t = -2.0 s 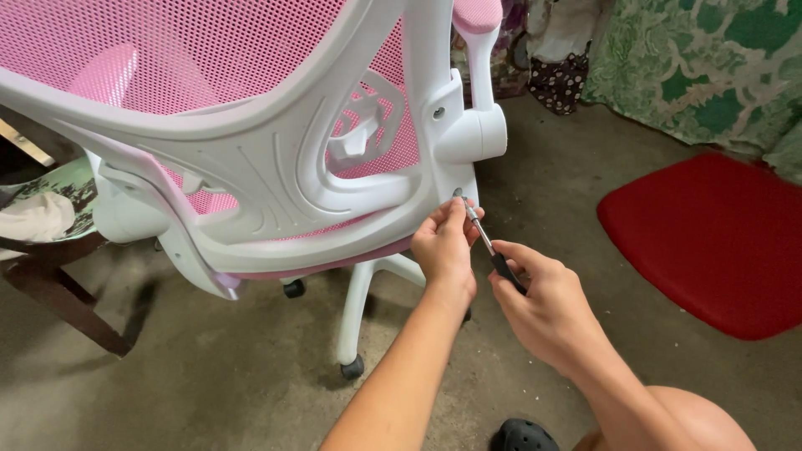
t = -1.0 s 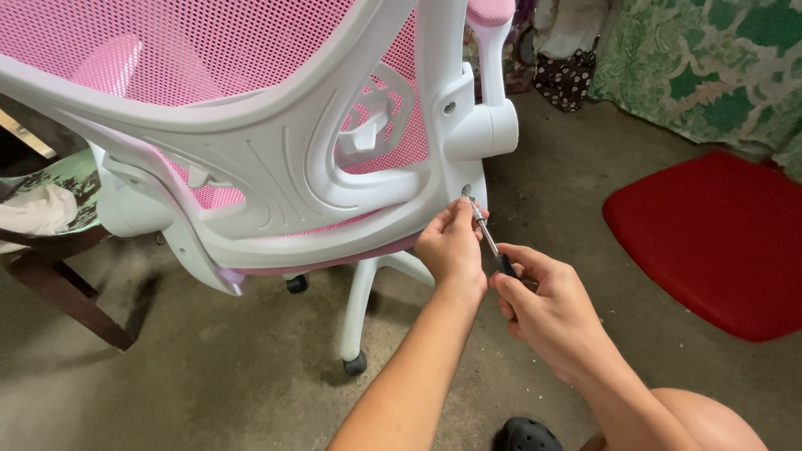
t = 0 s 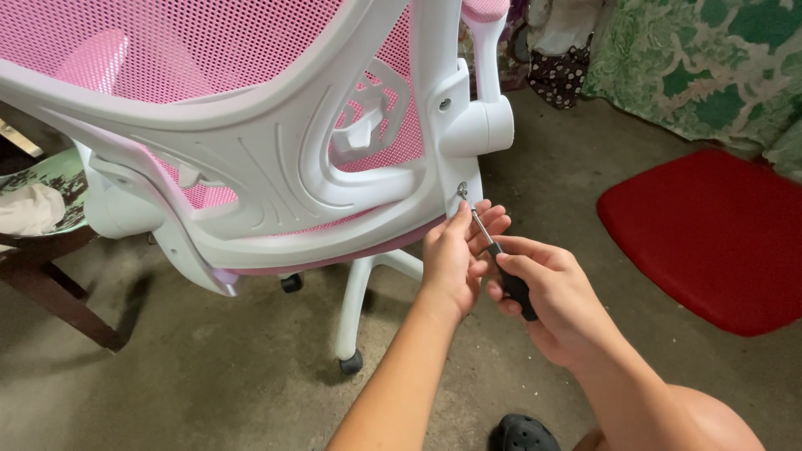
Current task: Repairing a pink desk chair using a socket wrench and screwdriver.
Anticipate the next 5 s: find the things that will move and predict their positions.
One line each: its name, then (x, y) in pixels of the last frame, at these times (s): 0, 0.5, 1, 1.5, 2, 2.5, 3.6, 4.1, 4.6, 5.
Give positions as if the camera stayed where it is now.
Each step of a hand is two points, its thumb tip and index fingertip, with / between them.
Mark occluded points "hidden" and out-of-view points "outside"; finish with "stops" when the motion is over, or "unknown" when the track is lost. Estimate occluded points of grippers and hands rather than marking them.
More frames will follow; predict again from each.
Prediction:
black-handled socket screwdriver: (499, 257) (502, 254) (495, 258) (501, 256) (501, 253) (495, 251) (502, 253) (504, 246) (507, 246) (522, 253)
left hand: (461, 204)/(480, 205) (472, 202)/(481, 205) (466, 205)/(477, 204) (464, 209)/(484, 207) (466, 200)/(474, 206) (467, 194)/(470, 208) (439, 199)/(450, 204) (471, 192)/(477, 195) (449, 186)/(472, 193) (453, 188)/(461, 193)
right hand: (503, 256)/(480, 242) (498, 298)/(512, 252) (494, 280)/(508, 257) (499, 276)/(506, 270) (505, 279)/(516, 261) (489, 292)/(512, 256) (500, 278)/(517, 262) (503, 272)/(517, 260) (511, 270)/(520, 267) (534, 277)/(539, 277)

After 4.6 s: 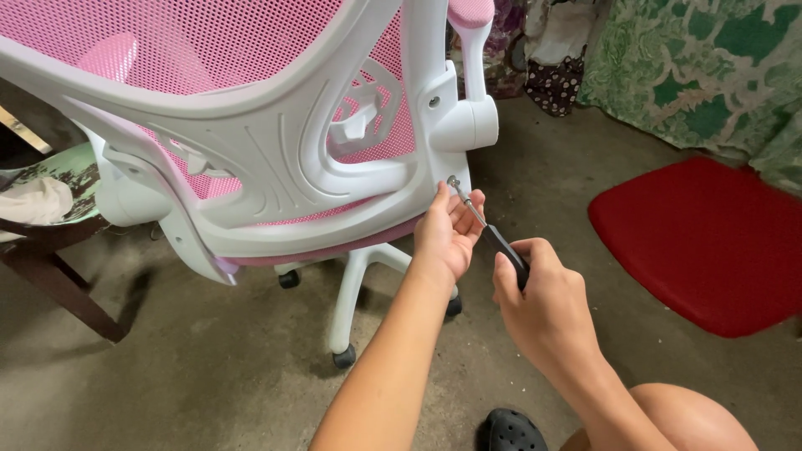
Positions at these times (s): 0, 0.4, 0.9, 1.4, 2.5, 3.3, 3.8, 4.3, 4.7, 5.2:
pink and white desk chair: (266, 154) (266, 154) (266, 154) (303, 165) (301, 178) (212, 165) (272, 149) (316, 143) (331, 136) (307, 145)
black-handled socket screwdriver: (497, 239) (511, 246) (411, 327) (260, 375) (263, 391) (272, 384) (288, 388) (298, 392) stops
silver bolt: (454, 183) (450, 182) (347, 254) (156, 327) (176, 334) (174, 336) (200, 329) (219, 329) (230, 328) (235, 321)
left hand: (443, 183)/(466, 190) (448, 185)/(454, 190) (334, 243)/(343, 271) (146, 320)/(154, 348) (168, 330)/(175, 354) (163, 335)/(173, 356) (193, 327)/(197, 350) (207, 322)/(216, 348) (214, 320)/(222, 350) (218, 313)/(225, 344)
right hand: (499, 259)/(508, 257) (520, 266)/(526, 267) (419, 347)/(429, 340) (415, 230)/(373, 217) (399, 247)/(377, 242) (288, 249)/(303, 147) (332, 268)/(329, 232) (427, 194)/(432, 188) (459, 172)/(486, 146) (368, 182)/(414, 118)

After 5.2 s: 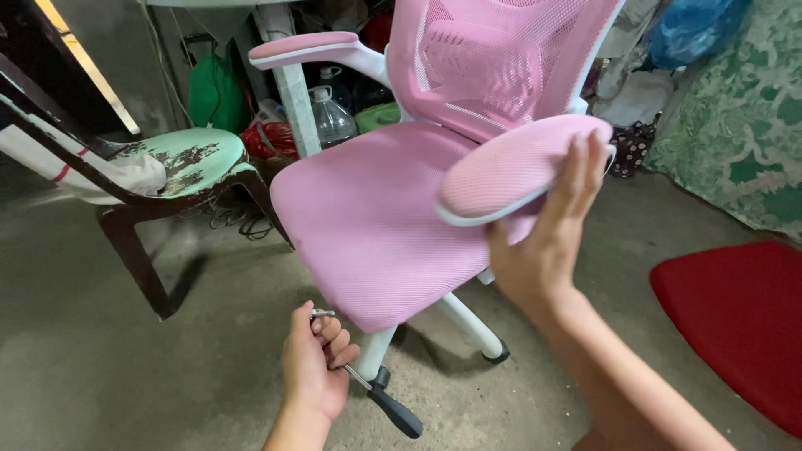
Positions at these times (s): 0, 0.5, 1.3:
pink and white desk chair: (420, 163) (414, 173) (371, 169)
black-handled socket screwdriver: (377, 395) (384, 397) (386, 358)
silver bolt: (323, 313) (325, 313) (304, 316)
right hand: (487, 203)/(572, 150) (363, 342)/(349, 305) (395, 377)/(401, 361)

